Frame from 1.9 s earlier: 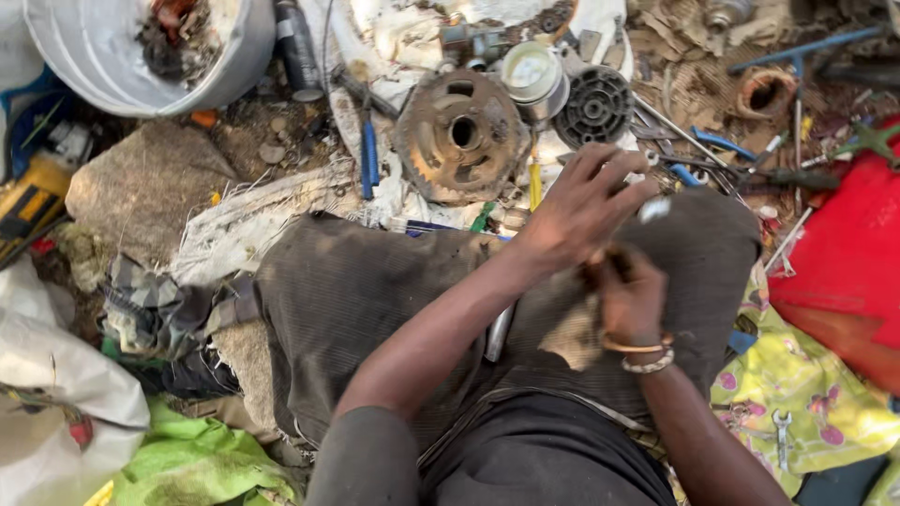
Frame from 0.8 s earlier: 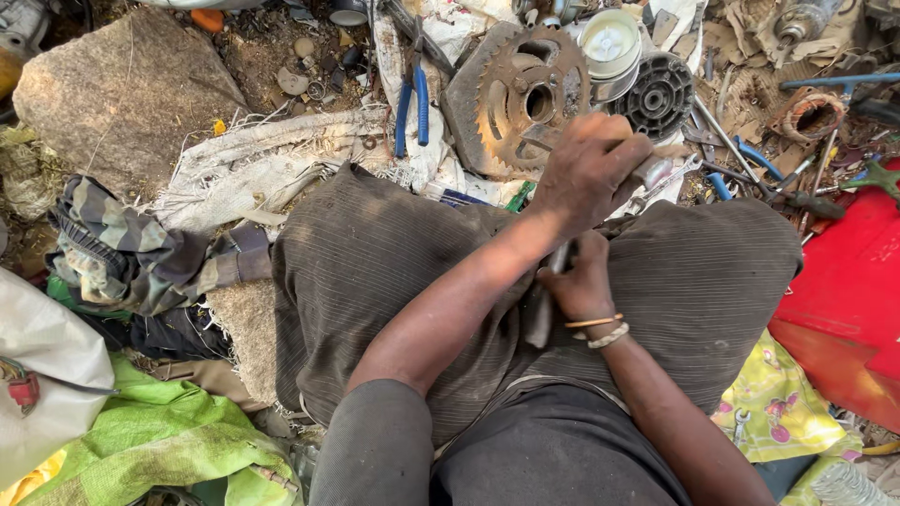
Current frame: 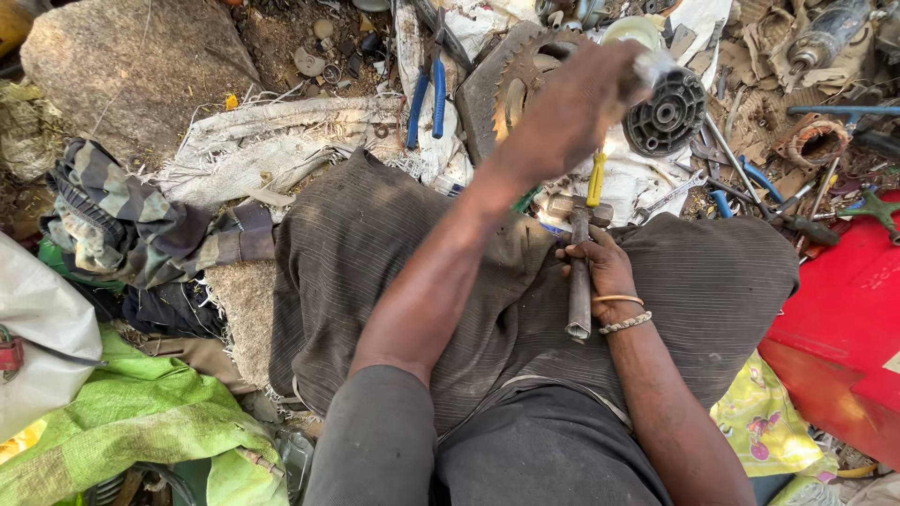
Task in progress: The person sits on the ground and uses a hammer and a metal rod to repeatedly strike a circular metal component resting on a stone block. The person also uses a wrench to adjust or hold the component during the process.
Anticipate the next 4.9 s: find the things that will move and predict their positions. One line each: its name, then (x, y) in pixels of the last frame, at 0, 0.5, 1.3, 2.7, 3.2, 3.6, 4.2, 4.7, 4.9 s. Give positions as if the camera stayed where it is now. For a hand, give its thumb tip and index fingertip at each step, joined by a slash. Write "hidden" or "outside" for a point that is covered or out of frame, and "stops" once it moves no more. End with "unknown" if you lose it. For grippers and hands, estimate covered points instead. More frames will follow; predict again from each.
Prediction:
metal-handled hammer: (579, 250) (582, 252) outside (870, 246) (719, 239) (812, 270) (818, 294) (690, 250) (625, 251)
metal rod (chisel): (623, 87) (562, 63) (593, 120) (603, 77) (558, 98) (572, 95) (602, 129) (479, 41) (447, 41)
left hand: (645, 98)/(643, 61) (581, 89)/(568, 40) (598, 131)/(584, 138) (589, 87)/(596, 66) (584, 110)/(581, 59) (579, 110)/(583, 75) (593, 137)/(604, 121) (525, 56)/(526, 47) (482, 27)/(484, 21)
right hand: (573, 247)/(571, 221) (570, 236)/(569, 222) (863, 239)/(850, 231) (787, 264)/(829, 204) (675, 238)/(726, 153) (737, 273)/(824, 187) (737, 273)/(760, 240) (654, 236)/(685, 201) (601, 233)/(603, 212)

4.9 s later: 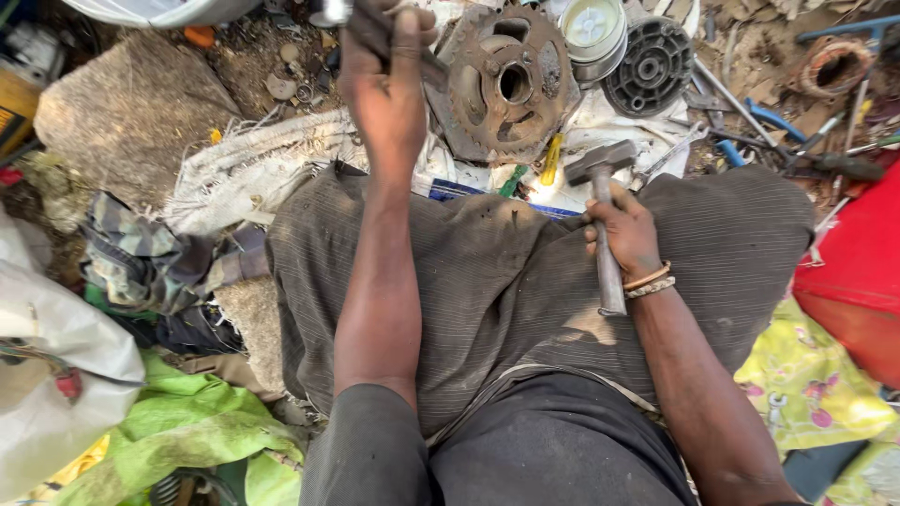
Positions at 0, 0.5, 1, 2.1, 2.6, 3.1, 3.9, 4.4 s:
metal rod (chisel): (387, 39) (367, 61) (353, 76) stops
rusty sprocket with hub: (512, 83) (512, 83) (516, 83) (524, 83) (523, 80) (518, 84) (527, 75) (531, 77)
silver open-end wrench: (668, 155) hidden hidden (546, 139) (539, 140) (545, 142) (558, 151) (568, 142)
left hand: (401, 19)/(408, 13) (354, 38)/(307, 9) (463, 61)/(442, 51) (485, 105)/(502, 106) (484, 104)/(502, 104) (482, 108)/(499, 101) (511, 138)/(542, 100) (530, 160)/(523, 61)
right hand: (591, 200)/(594, 179) (584, 215)/(591, 190) (648, 137)/(684, 109) (541, 151)/(551, 126) (541, 155)/(543, 127) (543, 151)/(541, 125) (597, 153)/(576, 133) (565, 162)/(577, 137)

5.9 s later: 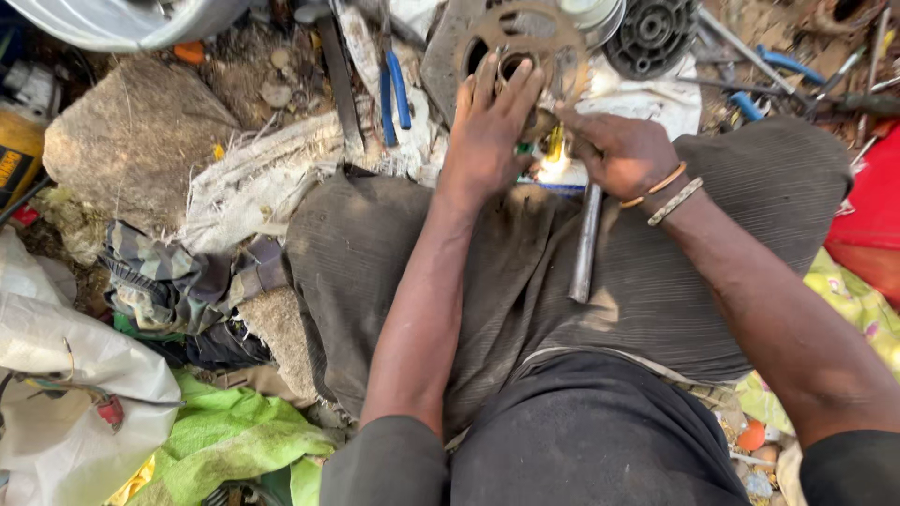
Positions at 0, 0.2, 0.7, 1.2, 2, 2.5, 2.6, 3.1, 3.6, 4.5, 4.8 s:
rusty sprocket with hub: (520, 67) (525, 82) (529, 98) (534, 96) (528, 99) (523, 92) (520, 93) (523, 96) (521, 99) (525, 102) (531, 89)
silver open-end wrench: (574, 124) (574, 131) (575, 95) (577, 95) (580, 85) (565, 96) (557, 103) (565, 95) (564, 106) (567, 103) (580, 96)
left hand: (527, 144)/(532, 72) (517, 136)/(545, 82) (540, 92)/(528, 98) (528, 105)/(527, 92) (549, 135)/(552, 21) (548, 131)/(555, 17) (547, 131)/(556, 21) (541, 123)/(539, 87) (543, 124)/(535, 91) (546, 129)/(544, 93) (550, 103)/(537, 90)
right hand: (574, 143)/(561, 111) (570, 143)/(562, 117) (582, 101)/(575, 88) (580, 94)/(570, 81) (602, 90)/(590, 84) (588, 106)/(577, 96) (577, 115)/(570, 107) (581, 98)/(585, 106) (585, 117)/(569, 100) (577, 111)/(569, 101) (657, 43)/(647, 50)

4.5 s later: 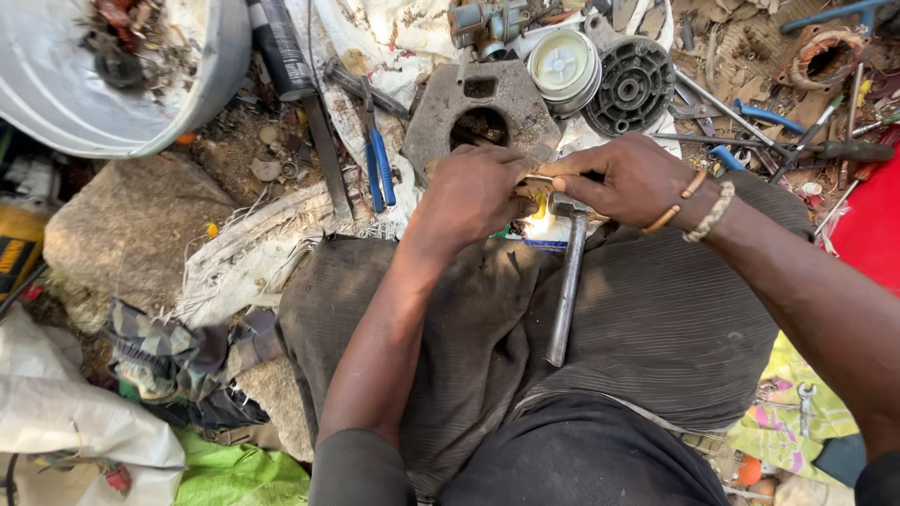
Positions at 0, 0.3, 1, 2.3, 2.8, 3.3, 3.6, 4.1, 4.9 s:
metal-handled hammer: (574, 257) (574, 257) (609, 277) (650, 262) (577, 277) stops
rusty sprocket with hub: (509, 183) (517, 171) (525, 174) (526, 178) (486, 213) (475, 225) (462, 214) (485, 170) (498, 159)
silver open-end wrench: (551, 179) (567, 175) (600, 168) hidden (556, 214) (531, 221) (562, 183) (596, 121) (536, 218)
left hand: (532, 209)/(527, 173) (534, 179)/(521, 168) (526, 158)/(513, 149) (522, 163)/(521, 159) (508, 230)/(504, 201) (473, 252)/(457, 187) (472, 245)/(455, 180) (502, 210)/(488, 143) (526, 231)/(492, 141)
right hand: (561, 188)/(553, 174) (634, 128)/(626, 129) (597, 243)/(622, 214) (639, 232)/(632, 236) (581, 200)/(589, 161) (580, 216)/(557, 194) (539, 187)/(544, 190) (555, 151)/(573, 151) (542, 222)/(544, 201)

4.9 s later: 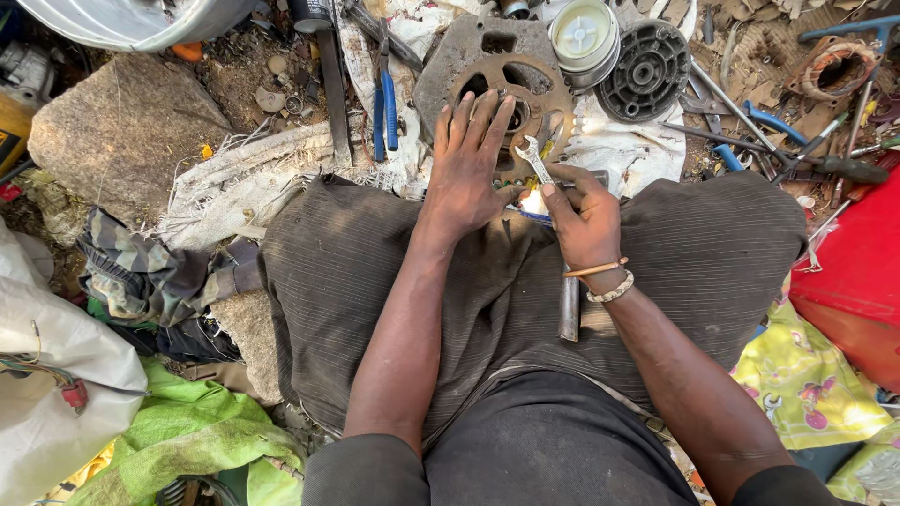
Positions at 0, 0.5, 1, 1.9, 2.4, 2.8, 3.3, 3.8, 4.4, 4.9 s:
metal-handled hammer: (572, 253) (572, 253) (572, 253) (585, 224) (587, 237) (630, 258) (647, 260) (829, 308) (787, 285) (826, 316)
metal rod (chisel): (333, 93) (333, 93) (333, 93) (334, 47) (553, 54) (551, 68) (542, 74) (559, 83) (537, 72) (553, 95)
silver open-end wrench: (544, 176) (618, 149) (654, 148) (630, 169) stops
left hand: (526, 197)/(508, 98) (522, 175)/(497, 92) (278, 82)/(284, 84) (345, 56)/(351, 31) (565, 99)/(551, 48) (566, 110)/(549, 55) (566, 114)/(542, 58) (569, 129)/(546, 67) (556, 124)/(544, 81) (561, 137)/(550, 83)
right hand: (544, 189)/(547, 170) (616, 171)/(622, 144) (671, 144)/(662, 140) (571, 206)/(576, 198) (576, 209)/(573, 212) (618, 233)/(613, 211) (632, 250)/(644, 192) (720, 187)/(749, 132) (747, 223)/(787, 163) (762, 268)/(842, 185)

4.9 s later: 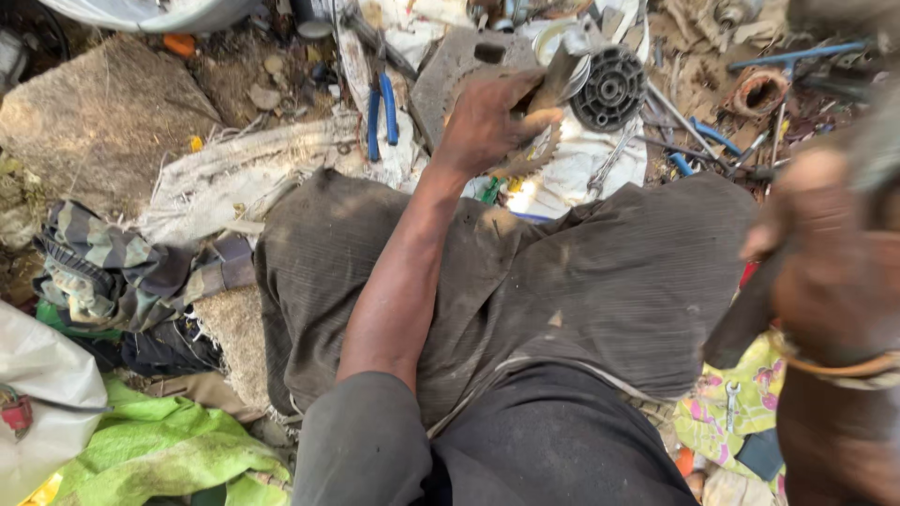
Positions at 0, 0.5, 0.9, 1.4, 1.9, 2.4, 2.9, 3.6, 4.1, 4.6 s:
metal-handled hammer: (830, 190) (635, 224) (654, 233) (754, 177) (601, 247) (553, 237) stops
metal rod (chisel): (553, 84) (520, 57) (550, 82) (560, 113) (402, 19) (347, 69) stops
silver open-end wrench: (613, 157) (613, 157) (613, 157) (613, 157) (622, 144) (630, 132) (637, 122) (556, 171) (545, 165) (535, 168)
left hand: (560, 121)/(548, 74) (538, 85)/(524, 56) (562, 119)/(548, 79) (565, 133)/(561, 98) (429, 41)/(415, 19) (396, 101)/(395, 78) (473, 164)/(483, 93) (479, 176)/(485, 102) (469, 165)/(477, 108) (460, 149)/(464, 123)
right hand: (767, 178)/(819, 110) (609, 216)/(628, 163) (636, 225)/(662, 178) (711, 167)/(721, 168) (599, 220)/(595, 217) (613, 176)/(622, 179) (627, 135)/(660, 103) (563, 191)/(560, 184) (550, 185)/(553, 168) (529, 184)/(536, 155)

